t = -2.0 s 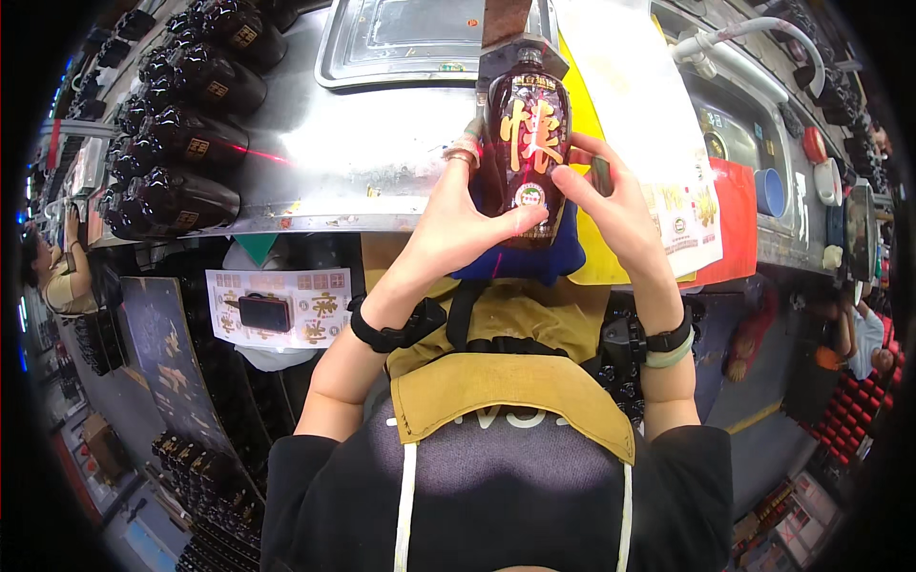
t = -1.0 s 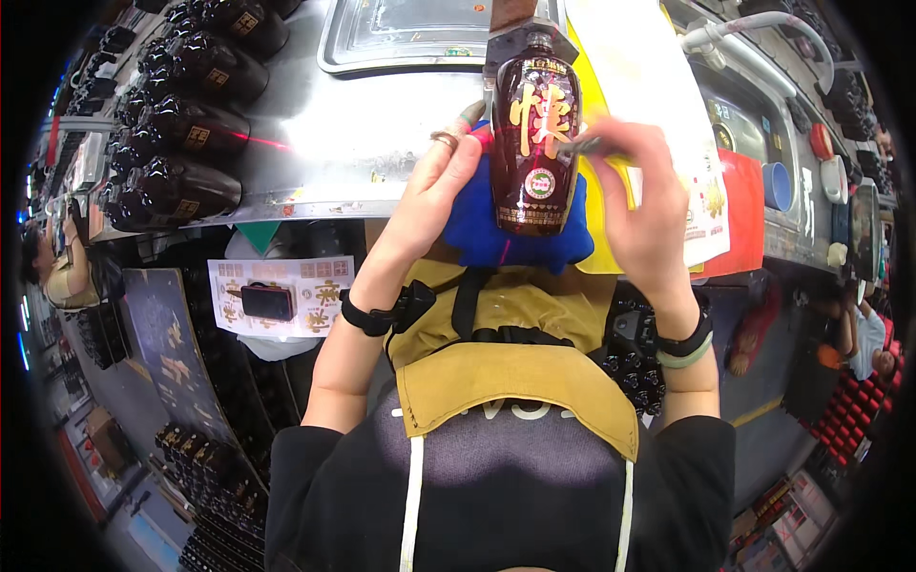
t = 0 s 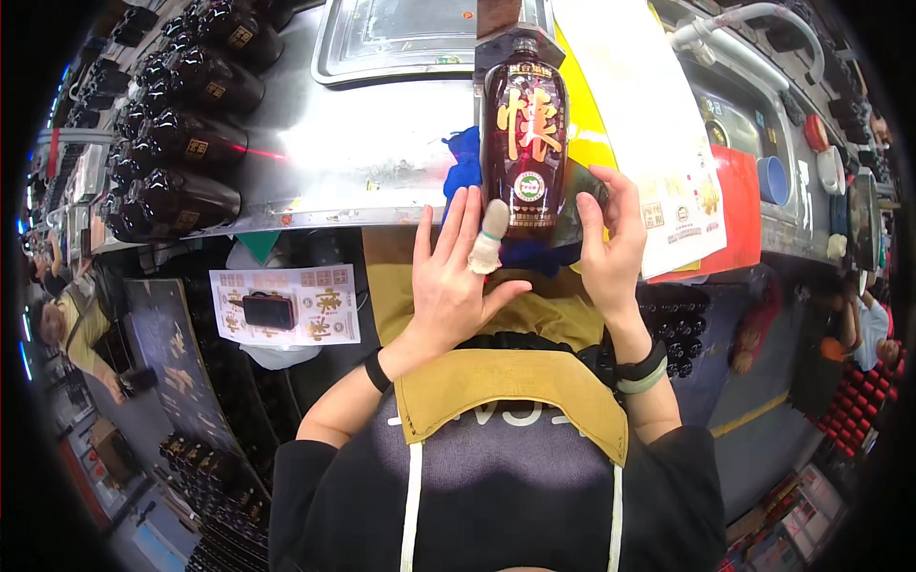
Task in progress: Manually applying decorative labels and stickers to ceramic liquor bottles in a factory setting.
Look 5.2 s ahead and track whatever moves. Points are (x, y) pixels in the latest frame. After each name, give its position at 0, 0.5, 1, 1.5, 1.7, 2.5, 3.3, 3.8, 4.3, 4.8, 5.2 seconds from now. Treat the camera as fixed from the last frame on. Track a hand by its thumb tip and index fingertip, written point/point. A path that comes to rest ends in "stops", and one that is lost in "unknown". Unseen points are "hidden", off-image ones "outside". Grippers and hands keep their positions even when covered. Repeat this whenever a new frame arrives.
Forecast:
dark green squeegee card: (584, 200) (603, 186) (562, 208) (597, 189) (565, 165) (586, 148) (583, 77) (576, 74) stops
left hand: (526, 285)/(489, 204) (511, 262)/(471, 183) (470, 183)/(469, 134) (492, 193)/(462, 120) (533, 227)/(494, 138) (535, 201)/(502, 121) (542, 99)/(519, 71) (542, 100)/(517, 66) (546, 102)/(523, 73) stops
right hand: (582, 195)/(593, 172) (604, 180)/(617, 153) (556, 246)/(544, 227) (601, 171)/(610, 153) (573, 150)/(578, 131) (581, 125)/(581, 112) (534, 77)/(543, 74) (523, 81)/(540, 81) (519, 89)/(537, 84) (519, 83)/(537, 80) (520, 82)/(536, 77)

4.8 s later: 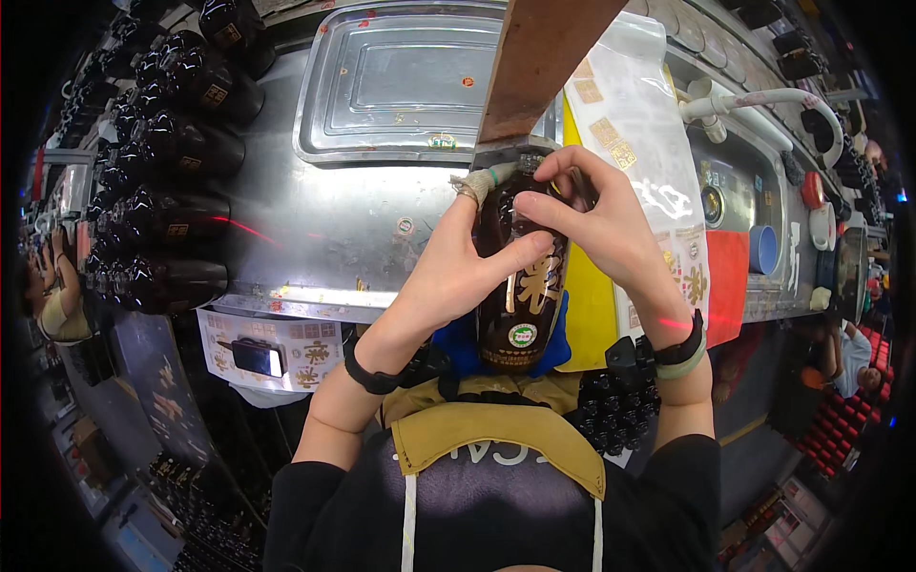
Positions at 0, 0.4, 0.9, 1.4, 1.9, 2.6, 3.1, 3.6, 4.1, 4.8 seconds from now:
dark green squeegee card: (581, 189) (579, 187) (579, 192) (583, 198) (596, 200) (593, 216) (592, 220) (591, 205) stops
left hand: (551, 238)/(529, 178) (549, 246)/(528, 178) (553, 247)/(528, 176) (553, 249)/(528, 176) (542, 234)/(524, 177) (515, 204)/(519, 182) (516, 208)/(516, 177) (546, 234)/(522, 169) stops
right hand: (522, 202)/(541, 188) (524, 203)/(540, 184) (520, 217)/(539, 186) (518, 221)/(538, 186) (543, 198)/(549, 183) (539, 217)/(546, 192) (537, 230)/(546, 192) (534, 204)/(542, 184) stops

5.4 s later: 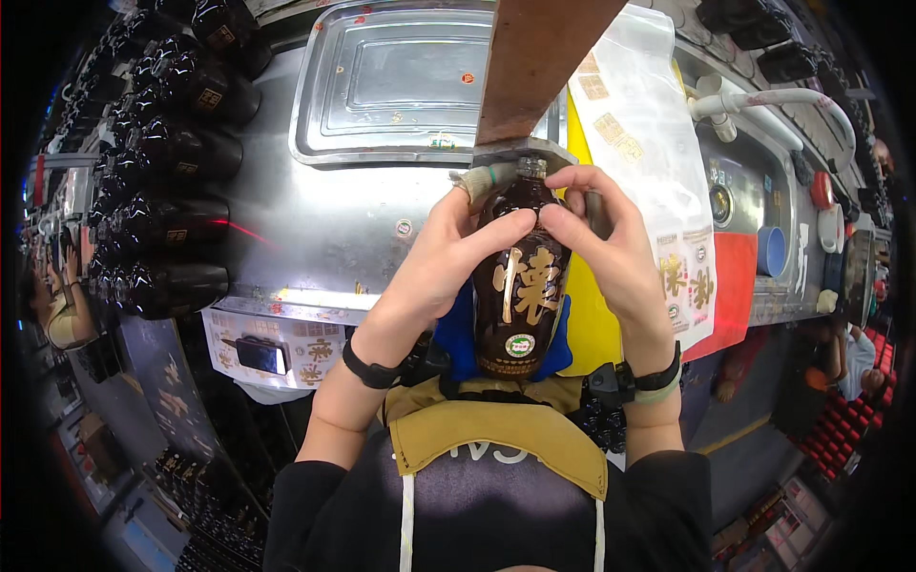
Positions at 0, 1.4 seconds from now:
dark green squeegee card: (595, 213) (565, 290)
right hand: (540, 213)/(547, 191) (565, 265)/(568, 242)

